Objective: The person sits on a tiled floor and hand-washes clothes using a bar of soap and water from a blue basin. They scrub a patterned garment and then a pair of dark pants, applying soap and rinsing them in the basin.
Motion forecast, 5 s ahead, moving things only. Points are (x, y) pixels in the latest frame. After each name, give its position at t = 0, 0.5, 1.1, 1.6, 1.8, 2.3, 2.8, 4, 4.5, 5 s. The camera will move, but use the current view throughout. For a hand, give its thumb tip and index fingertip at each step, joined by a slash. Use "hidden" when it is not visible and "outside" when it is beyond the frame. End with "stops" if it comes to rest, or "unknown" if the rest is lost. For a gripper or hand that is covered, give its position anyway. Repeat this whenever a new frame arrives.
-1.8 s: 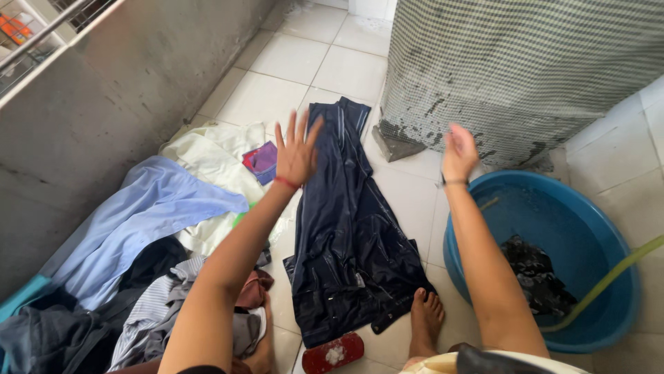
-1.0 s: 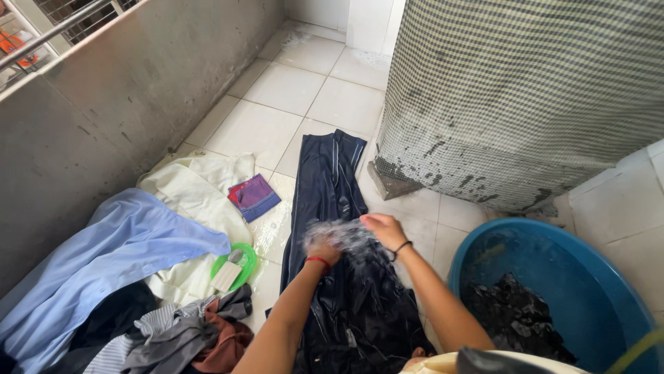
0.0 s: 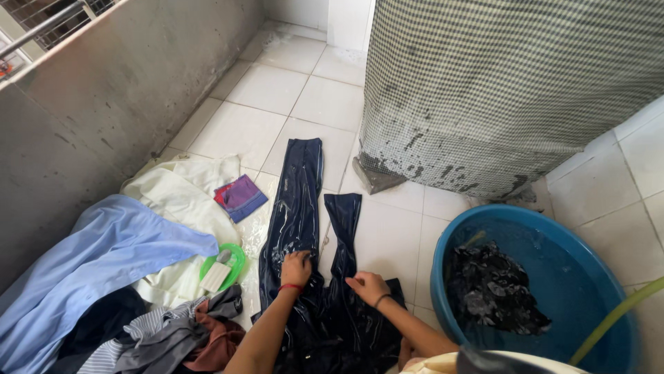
dark navy pants: (316, 286) (325, 264) (340, 241) (332, 280) (315, 299) (315, 299) (315, 299) (315, 299) (315, 234) (312, 214)
white soap bar: (215, 276) (215, 276) (215, 276) (215, 276) (215, 276) (215, 276) (216, 288) (309, 294) (309, 250) (340, 225)
left hand: (309, 257)/(309, 249) (341, 207)/(338, 217) (340, 129)/(332, 122) (315, 263)/(317, 254) (329, 277)/(330, 270) (232, 288)/(226, 280) (214, 294)/(201, 288) (321, 333)/(319, 323) (312, 310)/(300, 262) (306, 259)/(302, 227)
right hand: (345, 285)/(354, 288) (328, 287)/(341, 294) (382, 214)/(387, 209) (452, 254)/(453, 254) (432, 244)/(431, 241) (332, 294)/(333, 288) (337, 305)/(337, 300) (342, 300)/(344, 298) (309, 264)/(312, 240) (342, 236)/(346, 218)

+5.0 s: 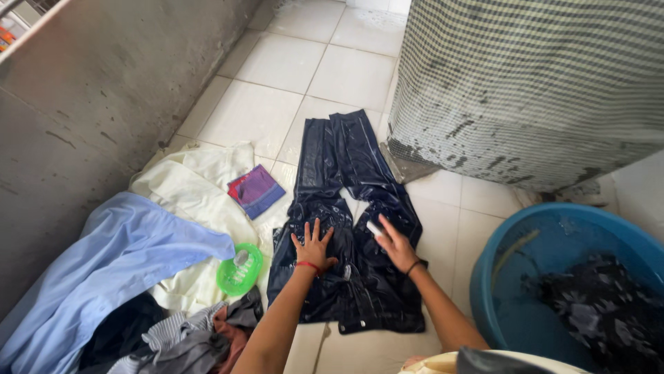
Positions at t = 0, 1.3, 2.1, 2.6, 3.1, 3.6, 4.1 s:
dark navy pants: (345, 220) (352, 260) (354, 261) (358, 265) (353, 261) (354, 267) (353, 271)
white soap bar: (376, 229) (379, 278) (370, 287) (406, 299) (405, 298) (382, 284) (357, 316)
left hand: (335, 263)/(331, 227) (355, 373)/(366, 359) outside/(368, 363) outside/(364, 368) outside/(363, 368) outside outside/(331, 370)
right hand: (377, 240)/(381, 218) (372, 285)/(371, 263) (365, 297)/(361, 278) (392, 305)/(392, 294) (390, 298)/(398, 282) (368, 288)/(372, 275) (349, 326)/(350, 316)

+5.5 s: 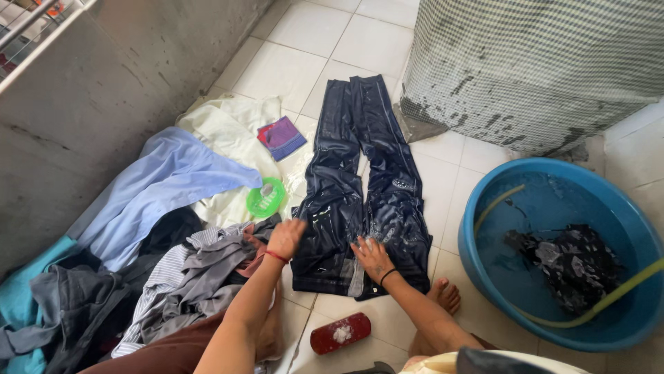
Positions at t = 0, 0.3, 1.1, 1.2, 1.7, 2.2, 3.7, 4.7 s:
dark navy pants: (363, 203) (364, 201) (364, 192) (361, 194) (363, 188) (363, 183) (366, 182) (356, 201)
white soap bar: (359, 244) (354, 250) (324, 254) (321, 257) (312, 258) (304, 253) (341, 177) (352, 249)
left hand: (303, 240)/(311, 231) (320, 292)/(324, 280) (319, 293)/(329, 280) (318, 297)/(328, 282) (321, 291)/(326, 275) (323, 291)/(327, 272) (336, 276)/(331, 277) (358, 293)/(343, 286)
right hand: (365, 254)/(353, 238) (350, 238)/(348, 225) (329, 257)/(323, 248) (324, 262)/(315, 250) (311, 269)/(300, 255) (302, 259)/(296, 250) (334, 188)/(335, 172) (351, 258)/(346, 246)

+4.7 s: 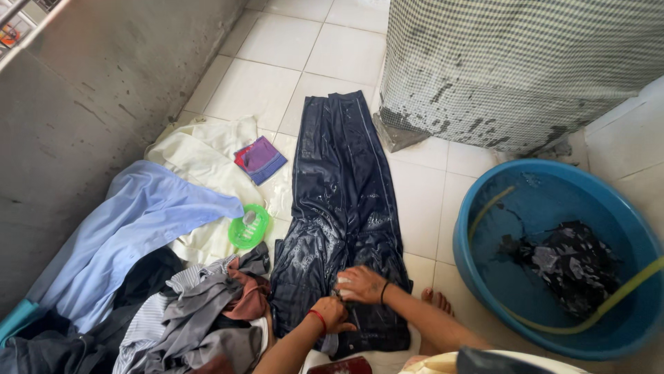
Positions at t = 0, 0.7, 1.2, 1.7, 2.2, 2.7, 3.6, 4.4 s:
dark navy pants: (342, 229) (341, 226) (339, 232) (335, 230) (335, 216) (336, 222) (334, 230) (335, 242)
white soap bar: (343, 283) (351, 289) (363, 217) (349, 205) (314, 242) (298, 260) (341, 231) (325, 267)
left hand: (355, 330)/(339, 322) (368, 334)/(351, 324) (344, 315)/(345, 293) (354, 327)/(343, 315) (355, 322)/(346, 310) (358, 317)/(349, 306) (353, 291)/(342, 280) (352, 317)/(350, 316)
right hand: (344, 293)/(337, 280) (351, 289)/(347, 284) (359, 226)/(354, 212) (346, 215)/(342, 205) (315, 248)/(311, 239) (296, 268)/(290, 260) (338, 244)/(335, 234) (323, 260)/(319, 255)

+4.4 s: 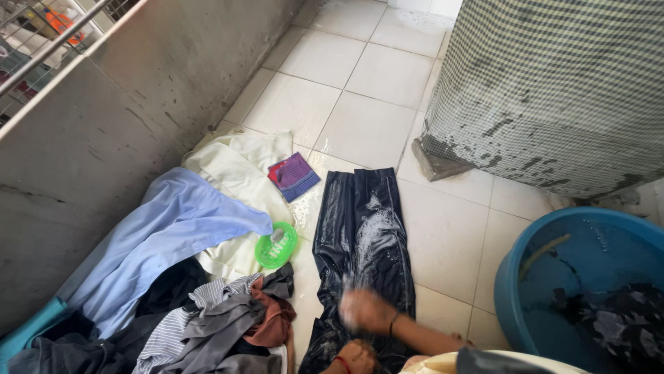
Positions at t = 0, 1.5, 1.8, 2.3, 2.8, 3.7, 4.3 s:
dark navy pants: (361, 275) (375, 287) (369, 314) (355, 311) (357, 314) (354, 299) (362, 306)
white soap bar: (350, 309) (388, 220) (415, 228) (354, 281) (328, 296) (317, 217) (271, 251)
left hand: (373, 364)/(371, 362) (369, 288)/(360, 265) (356, 272)/(332, 248) (372, 357)/(372, 343) (374, 353)/(368, 340) (376, 352)/(369, 337) (378, 357)/(372, 340)
right hand: (348, 300)/(345, 293) (382, 228)/(383, 214) (406, 231)/(412, 218) (352, 295)/(344, 282) (326, 306)/(318, 295) (314, 224)/(314, 213) (359, 256)/(363, 242)

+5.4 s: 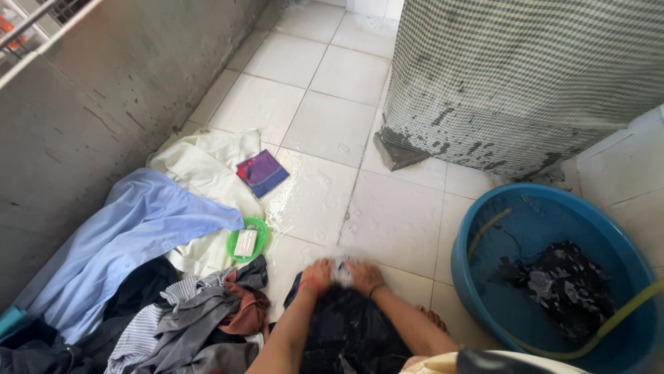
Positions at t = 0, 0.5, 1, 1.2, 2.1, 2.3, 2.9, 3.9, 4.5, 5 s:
dark navy pants: (342, 317) (343, 327) (344, 312) (341, 318) (344, 338) (350, 330) (344, 311) (346, 292) (354, 292) (350, 275)
red scrub brush: hidden hidden hidden hidden hidden hidden hidden outside outside (389, 359)
left hand: (334, 274)/(336, 259) (338, 320)/(336, 303) (336, 334)/(337, 295) (322, 314)/(338, 297) (348, 286)/(320, 267) (356, 297)/(341, 272) (342, 307)/(341, 289) (327, 293)/(314, 261) outside/(336, 371) (341, 339)/(340, 319)
right hand: (342, 279)/(343, 261) (344, 327)/(343, 301) (351, 332)/(346, 283) (349, 321)/(344, 288) (349, 305)/(359, 277) (353, 313)/(357, 289) (344, 314)/(354, 293) (370, 361)/(368, 350) outside (401, 319)/(395, 313)

